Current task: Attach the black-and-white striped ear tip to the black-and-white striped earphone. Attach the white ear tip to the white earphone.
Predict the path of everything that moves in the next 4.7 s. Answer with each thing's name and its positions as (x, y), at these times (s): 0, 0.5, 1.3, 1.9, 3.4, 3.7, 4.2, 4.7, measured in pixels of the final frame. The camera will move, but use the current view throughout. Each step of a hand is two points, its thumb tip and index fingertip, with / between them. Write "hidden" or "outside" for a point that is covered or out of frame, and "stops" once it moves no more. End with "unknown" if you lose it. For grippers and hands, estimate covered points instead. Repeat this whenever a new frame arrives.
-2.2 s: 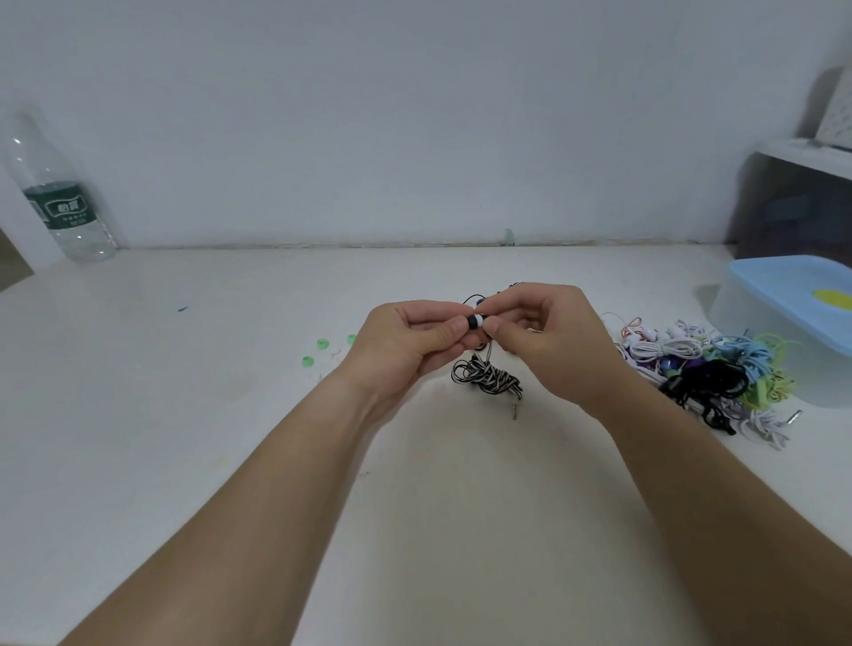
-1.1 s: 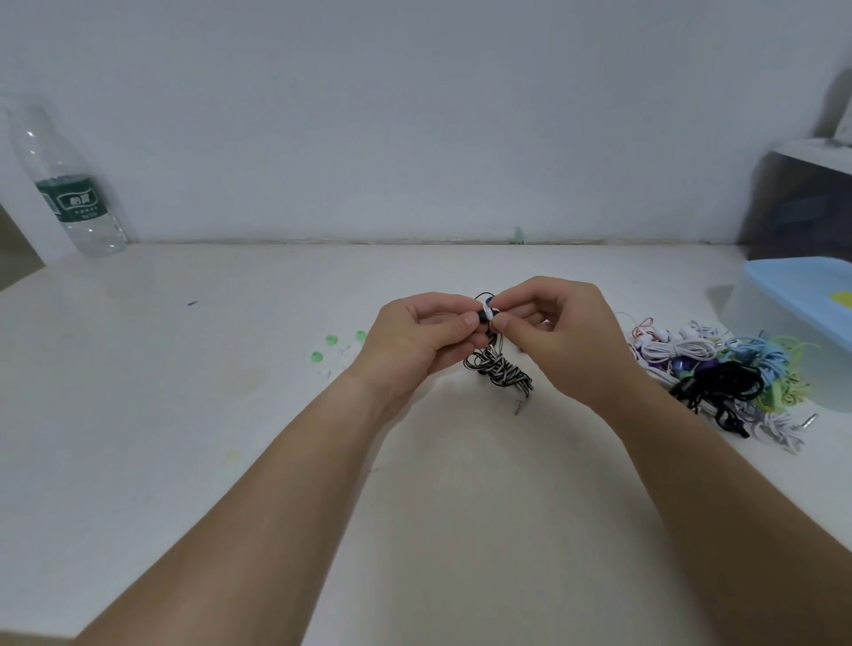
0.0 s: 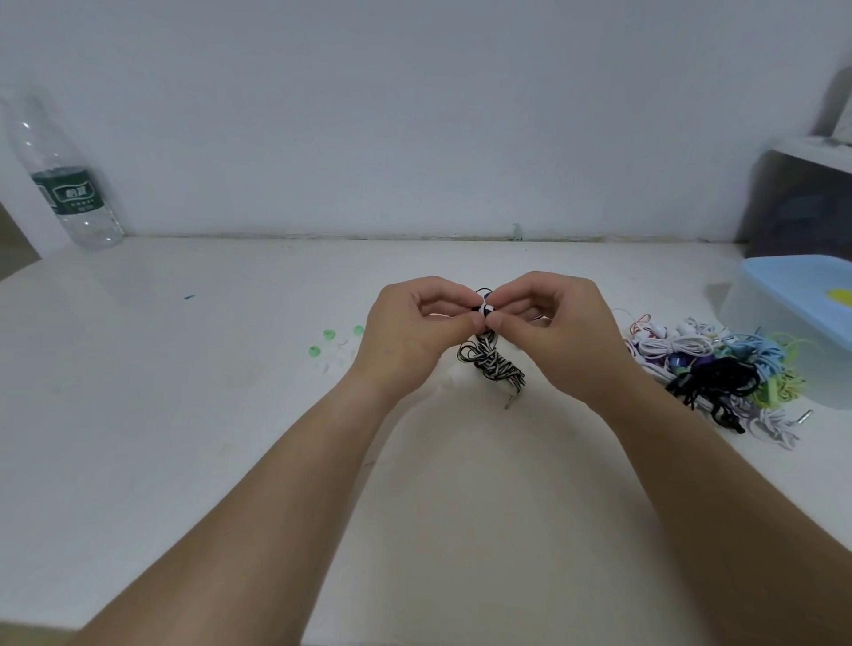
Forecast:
black-and-white striped earphone: (490, 358) (492, 366) (495, 367) (493, 352) (564, 291) stops
white earphone: (672, 342) (672, 342) (672, 342) (672, 342) (672, 342) (672, 342) (676, 330) (646, 256)
left hand: (476, 321)/(476, 305) (466, 316)/(484, 312) (482, 315)/(482, 306) (474, 336)/(484, 317) (529, 298)/(552, 285) (641, 333)/(661, 326) (670, 360)/(639, 315) (662, 306)/(612, 263)
right hand: (493, 319)/(488, 307) (484, 330)/(484, 317) (501, 316)/(496, 308) (500, 369)/(503, 352) (606, 288)/(583, 260) (686, 315)/(671, 304) (707, 313)/(687, 299) (672, 240)/(672, 223)

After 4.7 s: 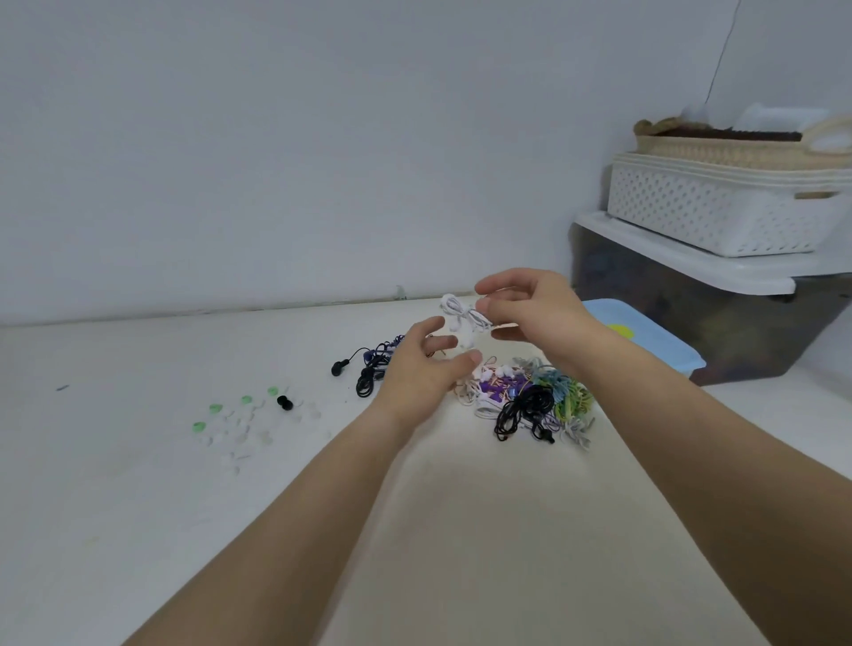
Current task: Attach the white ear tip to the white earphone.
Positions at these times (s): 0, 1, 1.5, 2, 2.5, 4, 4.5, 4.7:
white earphone: (463, 317) (412, 445) (397, 432) (383, 424) (380, 434) (363, 423) stops
white ear tip: hidden hidden hidden (324, 434) hidden (334, 376) stops
left hand: (479, 353)/(449, 322) (385, 418)/(385, 399) (372, 422)/(365, 412) (277, 362)/(288, 355) (332, 435)/(329, 427) (329, 387)/(326, 372) stops
right hand: (477, 304)/(476, 292) (379, 397)/(378, 396) (367, 380)/(355, 389) (351, 375)/(354, 386) (340, 387)/(344, 395) (347, 381)/(345, 373) stops

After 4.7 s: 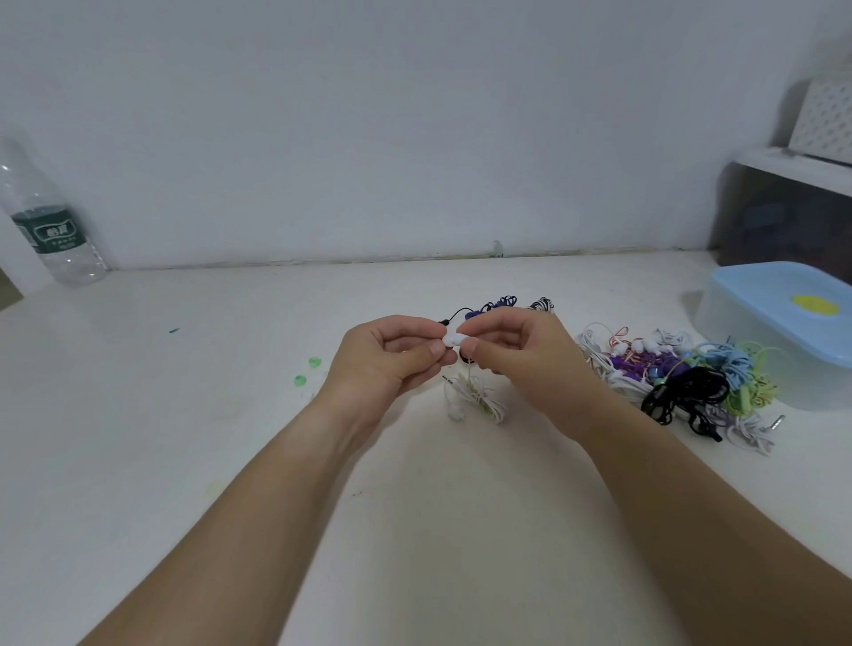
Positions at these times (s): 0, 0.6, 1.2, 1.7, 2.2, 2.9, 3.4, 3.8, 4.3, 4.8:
white earphone: (477, 393) (475, 396) (474, 398) (480, 399) (484, 394) (471, 399) (463, 395) (444, 402) (442, 396) (466, 391)
white ear tip: hidden hidden hidden hidden hidden hidden hidden hidden (346, 406) (419, 329)
left hand: (441, 351)/(444, 334) (444, 355)/(444, 338) (444, 340)/(447, 336) (453, 407)/(446, 389) (435, 367)/(439, 348) (425, 347)/(424, 333) (322, 351)/(336, 352) (320, 409)/(320, 411) (342, 405)/(336, 401) (418, 342)/(418, 325)
right hand: (464, 344)/(461, 336) (467, 352)/(460, 341) (465, 351)/(460, 343) (478, 356)/(474, 352) (494, 365)/(475, 378) (441, 344)/(420, 343) (421, 341)/(415, 346) (405, 359)/(398, 362) (404, 357)/(397, 353) (455, 337)/(452, 326)

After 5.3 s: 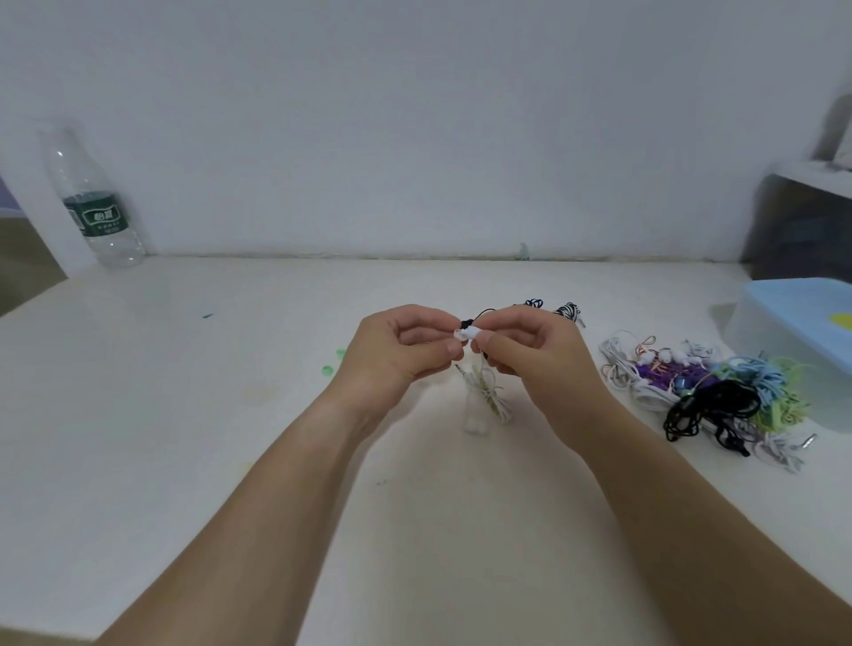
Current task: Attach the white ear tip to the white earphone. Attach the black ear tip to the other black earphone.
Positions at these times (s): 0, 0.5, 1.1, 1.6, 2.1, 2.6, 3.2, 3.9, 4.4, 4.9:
white earphone: (486, 392) (487, 392) (483, 394) (477, 399) (475, 400) (480, 398) (486, 402) (558, 296) (527, 304) (527, 304)
white ear tip: (459, 334) (461, 338) (462, 347) (463, 360) (462, 355) (468, 347) hidden hidden hidden hidden
black earphone: (714, 410) (714, 410) (714, 410) (714, 410) (714, 410) (714, 410) (714, 410) (714, 410) (714, 410) (708, 351)
left hand: (454, 349)/(455, 329) (453, 349)/(455, 332) (457, 357)/(459, 342) (462, 371)/(459, 353) (454, 365)/(456, 347) (463, 352)/(468, 339) (489, 426)/(487, 385) (548, 295)/(548, 290) (692, 348)/(673, 347) (709, 384)/(702, 348)
right hand: (479, 338)/(476, 330) (480, 340)/(478, 333) (481, 352)/(471, 346) (481, 365)/(474, 355) (480, 360)/(471, 350) (481, 353)/(473, 346) (509, 395)/(497, 386) (570, 292)/(563, 282) (713, 331)/(708, 322) (717, 344)/(709, 333)

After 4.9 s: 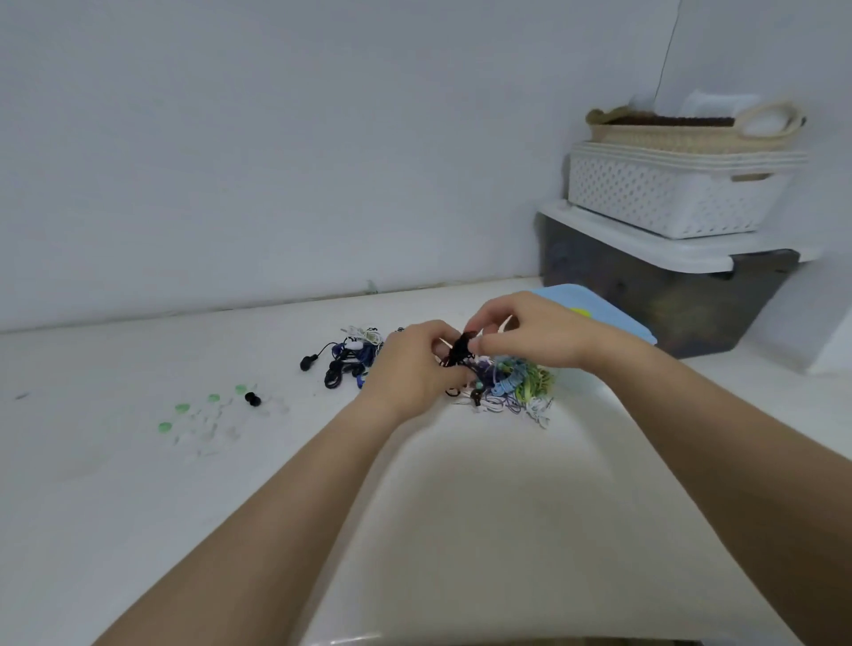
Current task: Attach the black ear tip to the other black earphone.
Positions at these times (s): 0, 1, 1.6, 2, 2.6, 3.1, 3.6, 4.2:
black earphone: (461, 352) (317, 404) (318, 418) (310, 416) (316, 416) (318, 422) (314, 420) (309, 418)
black ear tip: (250, 397) hidden hidden hidden hidden hidden (282, 365) (289, 373)
left hand: (475, 375)/(467, 349) (294, 404)/(276, 390) (313, 370)/(295, 366) (294, 358)/(282, 352) (231, 396)/(254, 394) (274, 360)/(276, 363) (278, 376)/(275, 358) (284, 385)/(283, 368)
right hand: (467, 345)/(465, 338) (353, 405)/(346, 402) (316, 380)/(304, 394) (294, 373)/(287, 374) (309, 369)/(308, 366) (308, 380)/(302, 370) (309, 377)/(297, 366) (309, 373)/(303, 365)

